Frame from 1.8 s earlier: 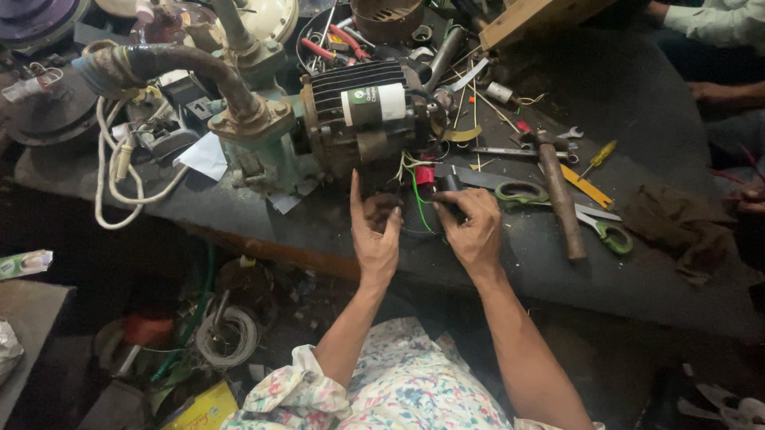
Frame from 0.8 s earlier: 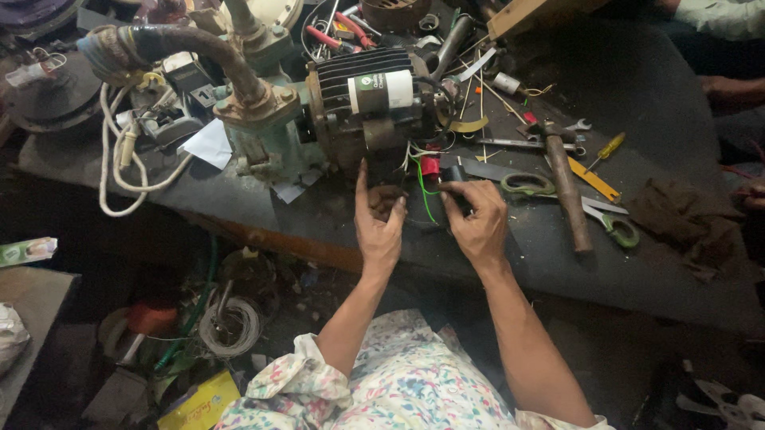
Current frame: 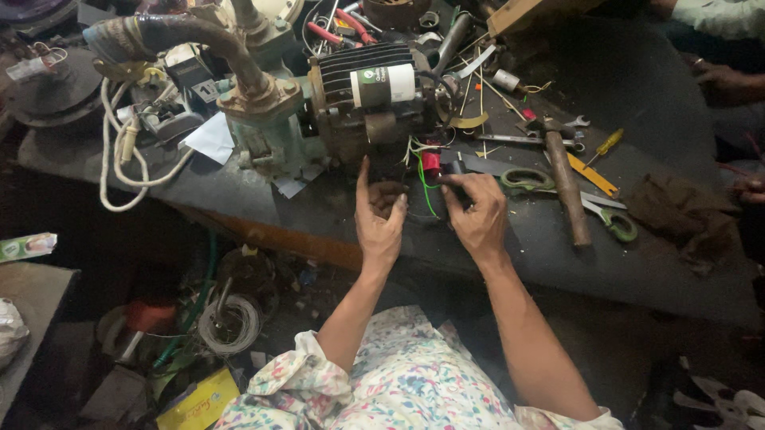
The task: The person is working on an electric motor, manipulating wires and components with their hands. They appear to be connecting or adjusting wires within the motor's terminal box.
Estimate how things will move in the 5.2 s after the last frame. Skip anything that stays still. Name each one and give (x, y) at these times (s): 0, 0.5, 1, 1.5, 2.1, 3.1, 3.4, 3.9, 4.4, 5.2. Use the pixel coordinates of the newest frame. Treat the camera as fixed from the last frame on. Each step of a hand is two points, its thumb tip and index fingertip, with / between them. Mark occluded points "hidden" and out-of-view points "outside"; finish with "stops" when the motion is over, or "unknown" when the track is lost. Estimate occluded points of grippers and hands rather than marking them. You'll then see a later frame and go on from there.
green wire: (426, 182) (427, 181) (427, 181) (433, 177) (452, 157) (429, 166) (421, 157) (418, 147) stops
left hand: (404, 197)/(364, 159) (404, 200)/(364, 161) (405, 199)/(365, 160) (405, 198)/(366, 160) (403, 197)/(369, 158) (411, 194)/(372, 154) (408, 191)/(375, 152) (401, 190)/(373, 154) (403, 182)/(384, 159) (402, 183)/(389, 164)
right hand: (445, 188)/(446, 177) (445, 188)/(447, 178) (447, 187)/(448, 177) (454, 182)/(457, 174) (484, 156)/(485, 152) (440, 201)/(437, 184) (427, 192)/(428, 176) (411, 171)/(416, 160) (414, 172)/(419, 160) (419, 171)/(420, 160)

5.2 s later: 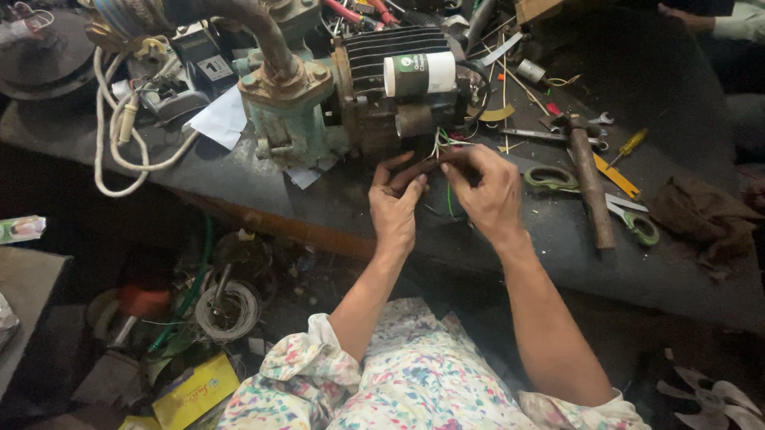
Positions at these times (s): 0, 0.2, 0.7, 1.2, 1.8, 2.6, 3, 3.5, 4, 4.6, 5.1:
green wire: (445, 140) (446, 139) (446, 139) (446, 140) (448, 141) (445, 140) (445, 140) (444, 140) (458, 165) (459, 168) (446, 170)
right hand: (446, 165)/(448, 155) (444, 168)/(447, 155) (444, 170)/(454, 168) (448, 171)/(456, 165) (445, 172)/(450, 162) (450, 169)/(454, 162) (447, 167)/(456, 162) (443, 171)/(455, 161) (475, 173)/(481, 166) (482, 176)/(485, 166) (461, 191)/(462, 182)

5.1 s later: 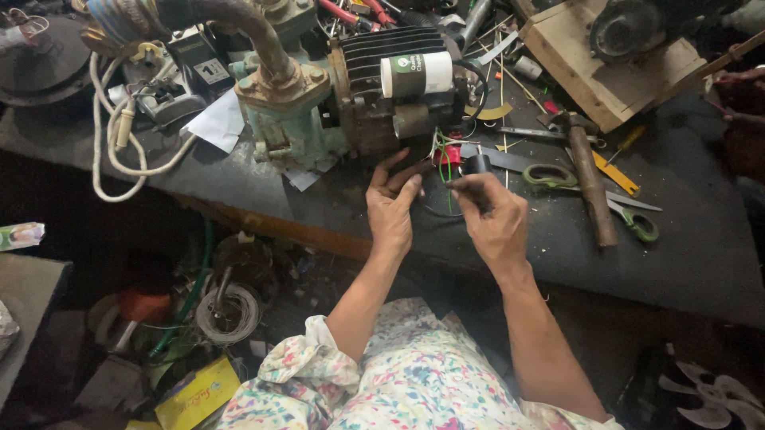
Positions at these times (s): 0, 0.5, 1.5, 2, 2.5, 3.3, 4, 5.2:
green wire: (441, 170) (438, 175) (436, 174) (437, 174) (437, 174) (438, 174) (456, 170) (469, 163)
left hand: (419, 176)/(407, 152) (418, 178)/(407, 153) (417, 177)/(404, 154) (417, 177)/(404, 153) (415, 177)/(402, 153) (416, 177)/(403, 154) (419, 178)/(404, 153) (408, 155)/(358, 115)
right hand: (457, 190)/(458, 181) (458, 198)/(463, 190) (458, 198)/(462, 192) (457, 199)/(463, 194) (456, 201)/(462, 193) (457, 200)/(462, 195) (484, 186)/(492, 182) (499, 184)/(505, 179)

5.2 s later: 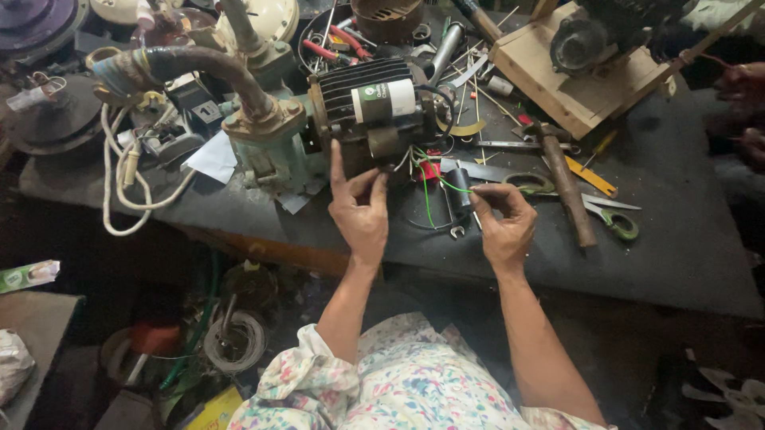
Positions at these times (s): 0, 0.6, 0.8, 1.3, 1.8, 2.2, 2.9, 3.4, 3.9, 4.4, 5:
left hand: (382, 176)/(332, 143) (379, 179)/(322, 150) (385, 184)/(332, 152) (386, 208)/(351, 176) (384, 208)/(366, 180) (385, 201)/(370, 181) (399, 199)/(369, 175) (394, 202)/(351, 183) (407, 229)/(396, 213) (410, 237)/(400, 218) (411, 239)/(402, 220)
right hand: (472, 196)/(477, 192) (465, 203)/(471, 197) (465, 203)/(472, 197) (468, 201)/(475, 199) (463, 201)/(471, 201) (466, 199)/(471, 202) (466, 205)/(473, 205) stops

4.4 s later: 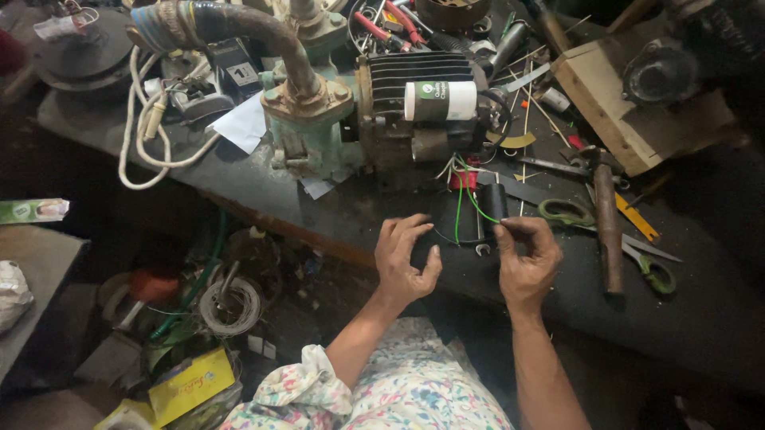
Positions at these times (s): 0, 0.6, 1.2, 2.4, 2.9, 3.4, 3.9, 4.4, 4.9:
green wire: (472, 201) (474, 200) (475, 200) (483, 196) (468, 188) (460, 168) stops
left hand: (434, 248)/(428, 226) (434, 249)/(430, 228) (433, 248)/(430, 227) (437, 199)/(417, 171) (428, 197)/(411, 174) (430, 199)/(415, 172) (435, 196)/(421, 172) (436, 197)/(425, 172) (438, 198)/(427, 176)
right hand: (496, 226)/(506, 224) (497, 226)/(506, 223) (496, 225)/(506, 223) (516, 214)/(520, 209) (481, 214)/(492, 202) (459, 198)/(463, 183) (454, 197)/(466, 186) (457, 199)/(469, 191) (457, 200)/(472, 194)

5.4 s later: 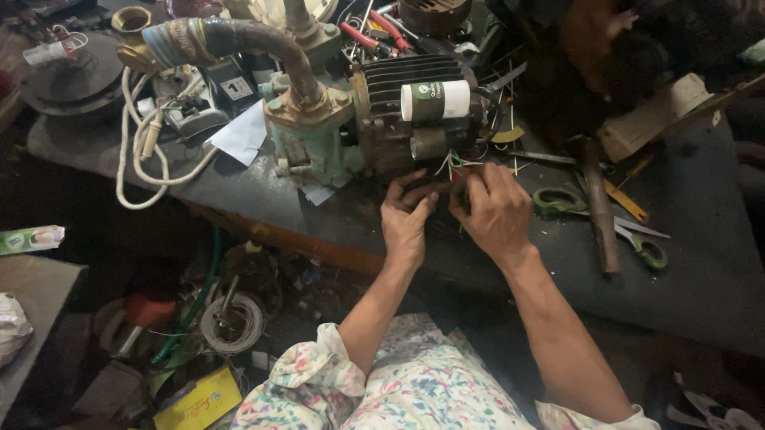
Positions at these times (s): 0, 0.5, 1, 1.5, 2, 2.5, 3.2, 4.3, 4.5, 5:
green wire: (458, 161) (460, 166) (457, 163) (458, 162) (456, 161) (456, 170) (457, 167) (475, 182) (469, 191) (463, 188)
left hand: (434, 195)/(424, 174) (437, 194)/(427, 174) (436, 193)/(425, 173) (437, 196)/(426, 174) (434, 196)/(423, 175) (434, 202)/(422, 181) (434, 204)/(423, 181) (431, 207)/(434, 194) (433, 205)/(439, 199) (429, 204)/(431, 189)
right hand: (456, 191)/(471, 189) (459, 197)/(472, 191) (455, 194)/(464, 184) (462, 192)/(463, 183) (457, 186)/(462, 177) (455, 196)/(472, 196) (452, 201)/(465, 198) (491, 203)/(499, 196) (489, 207)/(491, 199) (482, 195)/(483, 187)

